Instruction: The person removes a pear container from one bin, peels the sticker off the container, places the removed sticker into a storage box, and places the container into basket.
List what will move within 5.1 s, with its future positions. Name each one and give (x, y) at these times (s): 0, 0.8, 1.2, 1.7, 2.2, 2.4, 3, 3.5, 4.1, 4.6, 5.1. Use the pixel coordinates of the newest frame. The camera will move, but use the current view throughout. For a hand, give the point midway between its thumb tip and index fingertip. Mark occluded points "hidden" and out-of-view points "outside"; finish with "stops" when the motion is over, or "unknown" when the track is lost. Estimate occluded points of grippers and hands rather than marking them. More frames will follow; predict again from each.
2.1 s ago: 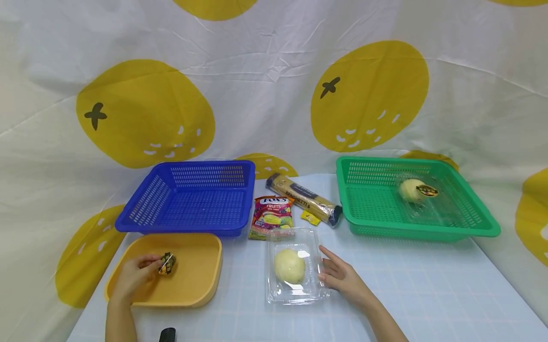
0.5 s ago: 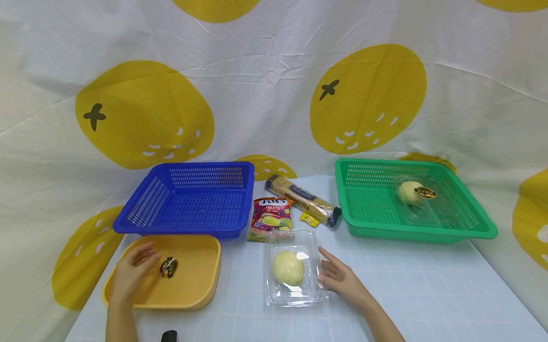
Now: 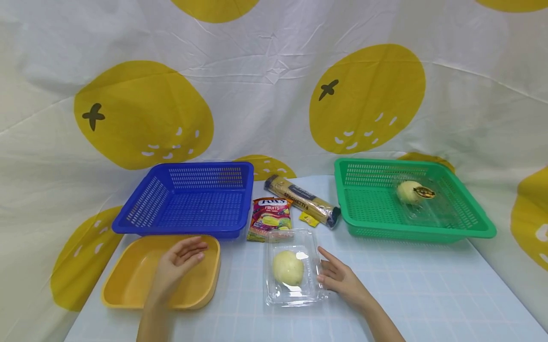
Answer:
clear plastic pear container: (294, 269) (294, 269) (294, 269) (293, 270) (288, 261) (282, 248) (245, 203) (220, 184) (201, 180) (194, 186) (190, 196)
left hand: (198, 251) (257, 270) (266, 272) (265, 276) (259, 269) (250, 257) (217, 216) (189, 192) (171, 190) (165, 193) (161, 199)

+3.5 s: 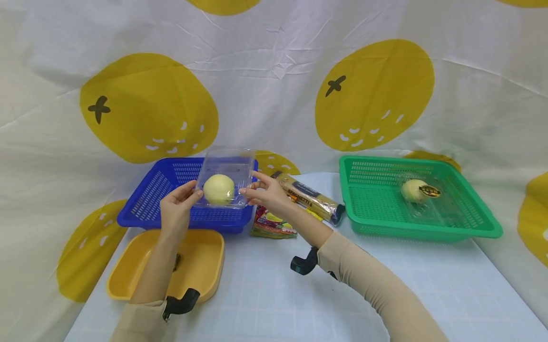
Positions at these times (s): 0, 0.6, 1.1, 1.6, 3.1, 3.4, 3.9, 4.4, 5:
clear plastic pear container: (225, 180) (206, 176) (199, 181) (195, 191) (189, 195) stops
left hand: (194, 187) (175, 185) (170, 188) (166, 193) (159, 188) (177, 187) (225, 186) (269, 185) (320, 189)
right hand: (244, 181) (222, 179) (212, 183) (205, 193) (218, 187) (254, 184) (316, 189) (372, 187) (421, 185)

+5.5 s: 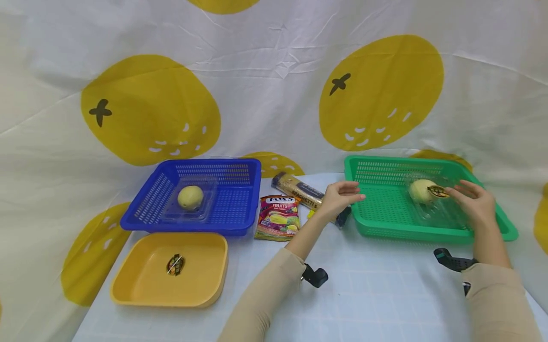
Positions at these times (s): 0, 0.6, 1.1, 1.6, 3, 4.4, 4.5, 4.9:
clear plastic pear container: (433, 199) (431, 199) (401, 198) (398, 197) (402, 186) (357, 215) (351, 218) (328, 232)
black and gold sticker: (438, 192) (434, 192) (400, 189) (396, 190) (402, 176) (356, 205) (350, 208) (327, 222)
left hand: (362, 191) (385, 192) (391, 192) (395, 194) (389, 187) (329, 223) (323, 228) (300, 241)
right hand: (456, 183) (457, 193) (424, 193) (420, 199) (434, 186) (389, 219) (382, 223) (356, 238)

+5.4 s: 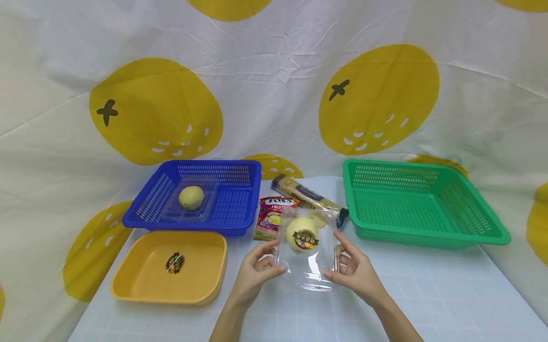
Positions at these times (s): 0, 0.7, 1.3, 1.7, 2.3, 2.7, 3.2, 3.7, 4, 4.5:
clear plastic pear container: (306, 249) (299, 264) (299, 270) stops
black and gold sticker: (305, 239) (298, 256) (298, 262) stops
left hand: (281, 259) (275, 275) (275, 280) (275, 280) (280, 258) (291, 248) (295, 250) (296, 256) (296, 259) (294, 261)
right hand: (331, 255) (322, 270) (322, 276) (321, 276) (320, 259) (319, 250) stops

